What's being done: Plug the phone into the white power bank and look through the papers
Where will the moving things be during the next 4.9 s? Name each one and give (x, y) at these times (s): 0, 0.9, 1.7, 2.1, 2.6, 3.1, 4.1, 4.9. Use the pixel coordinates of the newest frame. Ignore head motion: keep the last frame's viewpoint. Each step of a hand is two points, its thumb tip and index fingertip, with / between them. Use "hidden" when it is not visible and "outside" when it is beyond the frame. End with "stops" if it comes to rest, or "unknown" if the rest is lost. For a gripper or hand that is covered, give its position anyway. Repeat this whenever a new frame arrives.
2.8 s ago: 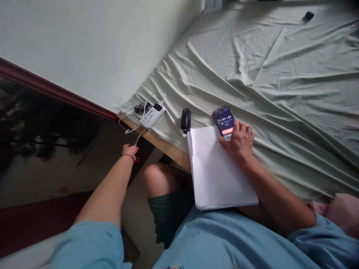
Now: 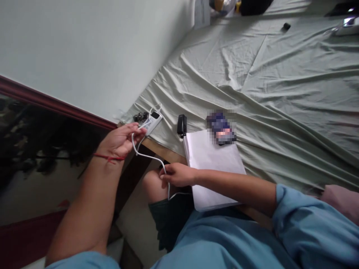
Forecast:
long white charging cable: (157, 160) (178, 174) (176, 163) (181, 167) (194, 176) (193, 175) (195, 166) (193, 170)
left hand: (139, 130)/(138, 124) (105, 197)/(102, 194) (207, 142)/(209, 149) (227, 142)/(223, 144) (220, 141)/(219, 130) (220, 144)/(215, 129) (215, 117)/(209, 110) (215, 118)/(211, 110)
right hand: (159, 180)/(160, 179) (171, 186)/(174, 188) (212, 168)/(211, 169) (228, 151)/(228, 152) (235, 152)/(236, 157) (236, 151)/(239, 155) (233, 149)/(235, 154) (231, 148)/(233, 150)

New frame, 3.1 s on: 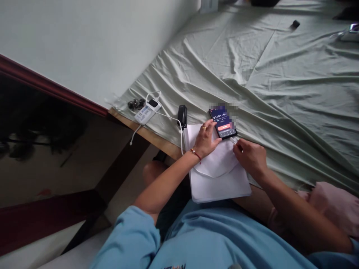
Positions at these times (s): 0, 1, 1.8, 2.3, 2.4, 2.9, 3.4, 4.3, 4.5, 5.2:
black smartphone with purple screen: (224, 123) (224, 123) (223, 122) (223, 121) (223, 121) (224, 122) (223, 121) (210, 102) stops
long white charging cable: (192, 167) (194, 159) (191, 163) (191, 163) (192, 163) (192, 163) (192, 164) (194, 149) stops
left hand: (220, 138)/(217, 123) (217, 111)/(211, 103) (217, 112)/(213, 103) (219, 110)/(214, 105) (219, 109)/(214, 105) (223, 108)/(217, 100) (226, 106)/(215, 101) (187, 169)/(184, 177) (193, 172)/(189, 181) (190, 174)/(195, 174)
right hand: (236, 146)/(238, 150) (234, 144)/(235, 149) (231, 142)/(232, 145) (232, 142)/(232, 145) (230, 143)/(232, 143) (231, 140)/(232, 141) (229, 137)/(231, 138) (225, 116)/(229, 114) (233, 124)/(236, 123) (237, 157)/(244, 162)

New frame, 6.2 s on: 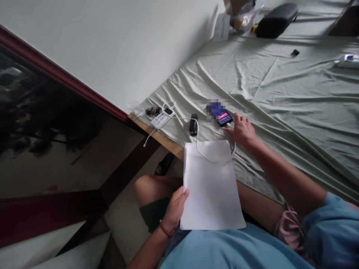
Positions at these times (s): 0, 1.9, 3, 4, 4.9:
black smartphone with purple screen: (220, 114) (206, 117) (211, 119) (213, 120) (215, 122)
long white charging cable: (201, 154) (199, 173) (203, 172) (202, 175) (203, 176)
stack of white papers: (211, 186) (222, 178) stops
left hand: (192, 188)/(196, 184) (204, 109)/(210, 114) (204, 106)/(216, 110) (206, 109)/(218, 111) (208, 110)/(223, 114)
right hand: (226, 129)/(236, 114) (206, 132)/(218, 118) (226, 136)/(228, 142) (227, 137)/(223, 141) (224, 138)/(222, 143)

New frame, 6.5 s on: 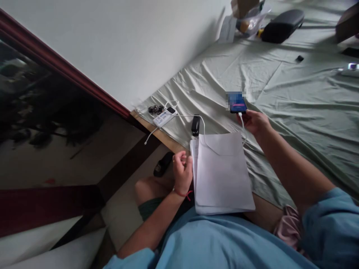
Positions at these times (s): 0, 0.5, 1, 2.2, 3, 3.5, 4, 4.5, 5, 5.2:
black smartphone with purple screen: (237, 102) (243, 105) (246, 107) stops
long white charging cable: (208, 146) (211, 142) (213, 122) stops
stack of white papers: (222, 174) (222, 175) (211, 184) (201, 194) (231, 158) (234, 159) (232, 160) (236, 160) (239, 162) (239, 161)
white sheet with round stamps: hidden hidden hidden hidden hidden hidden (230, 157) (233, 155) (236, 150) (235, 146)
left hand: (190, 156)/(186, 153) (207, 182)/(207, 188) (197, 197)/(197, 189) (184, 187)/(187, 187) (202, 151)/(203, 157) (203, 152)/(202, 152) (203, 159)/(207, 157) (204, 157)/(202, 151) (204, 156)/(207, 155) (205, 154)/(207, 158)
right hand: (245, 112)/(246, 110) (249, 111)/(251, 111) (251, 119)/(252, 124) (221, 164)/(218, 160) (244, 147)/(245, 149) (247, 149)/(249, 152) (244, 148)/(248, 149) (249, 146)/(247, 148) (255, 144)/(253, 146) (255, 143)/(254, 144)

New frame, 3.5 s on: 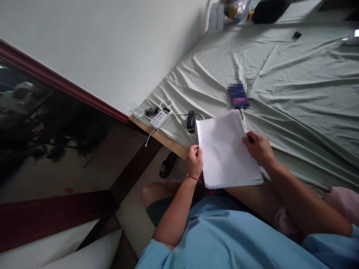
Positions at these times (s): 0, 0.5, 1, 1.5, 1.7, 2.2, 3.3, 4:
white sheet with round stamps: hidden (228, 150) (231, 148) (234, 142) (232, 138) (227, 145) (251, 127) (230, 149)
left hand: (200, 148)/(200, 148) (202, 155)/(205, 152) (202, 152)/(200, 147) (202, 152)/(205, 151) (202, 150)/(205, 153) (203, 149)/(196, 157) (196, 148)/(197, 144) (197, 148)/(198, 146)
right hand: (244, 139)/(247, 143) (242, 139)/(246, 139) (247, 137)/(245, 138) (252, 133)/(251, 136) (252, 132)/(251, 134) (247, 135)/(246, 135) (259, 129)/(263, 128) (246, 136)/(245, 136)

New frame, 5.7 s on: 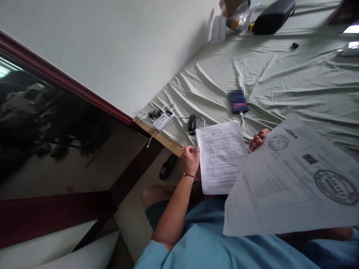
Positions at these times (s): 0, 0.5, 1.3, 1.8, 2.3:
left hand: (198, 147)/(194, 149) (201, 150)/(200, 154) (197, 150)/(198, 150) (199, 152)/(199, 150) (200, 155)/(199, 155)

